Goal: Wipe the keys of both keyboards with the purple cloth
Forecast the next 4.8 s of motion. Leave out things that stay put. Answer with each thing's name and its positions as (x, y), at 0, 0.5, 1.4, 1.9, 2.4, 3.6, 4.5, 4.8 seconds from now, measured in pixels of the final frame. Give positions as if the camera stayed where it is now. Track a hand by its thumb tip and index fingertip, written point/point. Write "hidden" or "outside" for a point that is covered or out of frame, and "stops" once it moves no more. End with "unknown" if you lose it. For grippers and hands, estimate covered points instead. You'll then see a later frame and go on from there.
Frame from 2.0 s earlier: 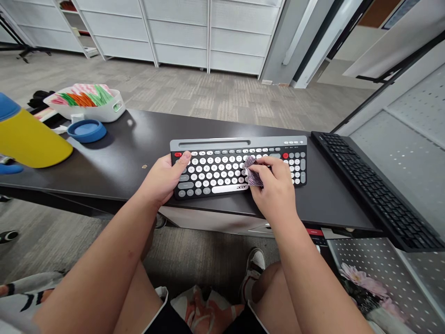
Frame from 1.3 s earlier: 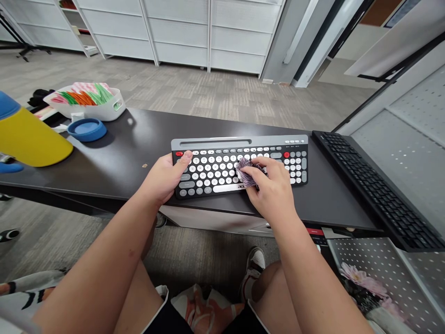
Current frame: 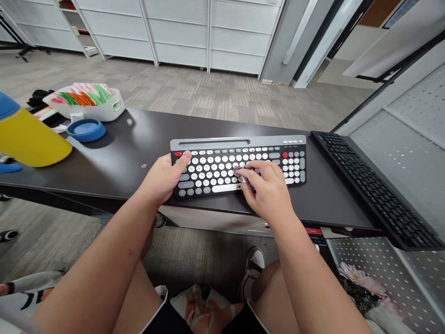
purple patterned cloth: (245, 179) (246, 178) (248, 178) (245, 179) (251, 174) (243, 179) (255, 176) (246, 175)
right hand: (245, 180)/(238, 172) (247, 179)/(238, 171) (248, 176)/(240, 171) (241, 179)/(238, 170) (253, 177)/(237, 174) (248, 176)/(235, 170) (251, 171)/(247, 165) (243, 173)/(240, 169)

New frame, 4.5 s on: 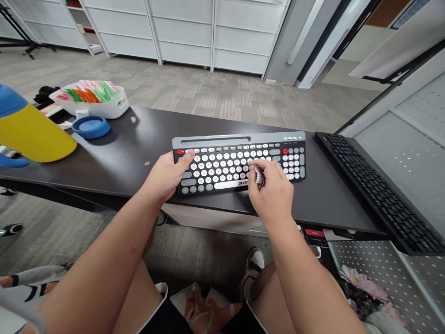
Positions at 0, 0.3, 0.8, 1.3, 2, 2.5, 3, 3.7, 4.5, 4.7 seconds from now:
purple patterned cloth: (258, 175) (249, 175) (248, 176) (245, 177) (248, 175) (248, 176) (251, 177) (245, 179) (248, 177) (246, 179)
right hand: (254, 171)/(250, 165) (246, 172)/(243, 168) (245, 173)/(240, 169) (248, 174)/(240, 170) (241, 172)/(242, 165) (241, 172)/(244, 169) (245, 172)/(242, 169) (241, 173)/(237, 172) (247, 170)/(243, 170) (243, 172)/(239, 172)

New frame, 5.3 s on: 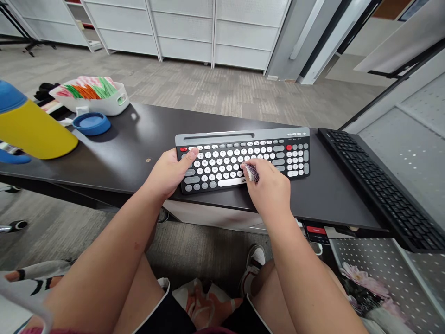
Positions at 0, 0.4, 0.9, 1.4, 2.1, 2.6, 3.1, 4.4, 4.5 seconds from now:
purple patterned cloth: (251, 173) (248, 175) (251, 179) (276, 173) (261, 167) (228, 172) (209, 187) (259, 186) (256, 185)
right hand: (245, 167)/(246, 165) (243, 170)/(241, 169) (247, 174)/(244, 173) (265, 167)/(265, 165) (258, 162)/(256, 167) (225, 165)/(224, 168) (210, 182)/(206, 175) (255, 183)/(253, 184) (253, 182)/(251, 184)

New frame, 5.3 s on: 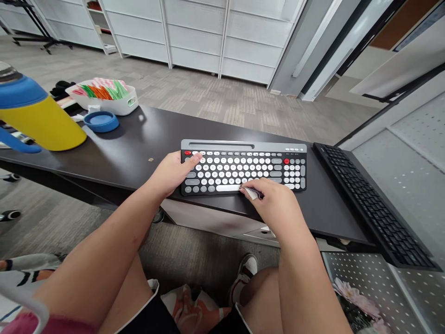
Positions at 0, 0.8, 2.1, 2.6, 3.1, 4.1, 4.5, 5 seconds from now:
purple patterned cloth: (252, 193) (258, 191) (257, 189) (254, 191) (252, 190) (266, 184) (257, 186) (235, 193)
right hand: (246, 191)/(243, 190) (252, 188)/(247, 188) (253, 186)/(248, 185) (250, 188)/(245, 188) (248, 186)/(248, 187) (259, 181)/(261, 182) (251, 182)/(253, 182) (232, 190)/(233, 190)

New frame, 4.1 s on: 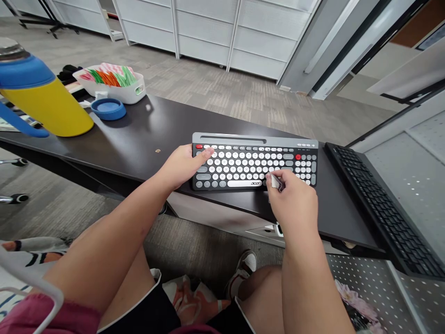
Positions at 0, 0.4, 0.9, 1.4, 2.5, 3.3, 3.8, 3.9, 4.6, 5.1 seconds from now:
purple patterned cloth: (276, 182) (266, 183) (243, 189) (252, 186) (260, 182) stops
right hand: (268, 178)/(270, 179) (260, 178)/(261, 179) (240, 186)/(240, 185) (246, 183)/(245, 182) (253, 176)/(255, 178) stops

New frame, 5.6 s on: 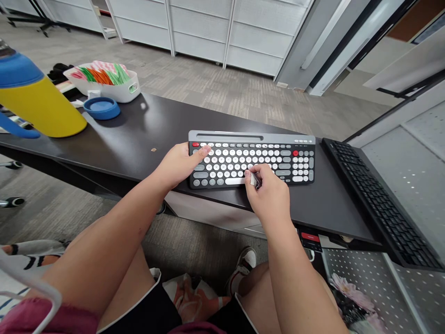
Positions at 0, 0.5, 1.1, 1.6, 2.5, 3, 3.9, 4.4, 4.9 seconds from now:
purple patterned cloth: (255, 180) (255, 180) (255, 180) (255, 180) (254, 180) (273, 175) (290, 170) (299, 169) (296, 170)
right hand: (247, 174)/(249, 175) (247, 174)/(250, 175) (247, 174)/(250, 175) (246, 174)/(249, 174) (246, 174)/(250, 176) (266, 168)/(264, 169) (288, 169)/(288, 167) (298, 166)/(299, 163) (292, 169)/(296, 167)

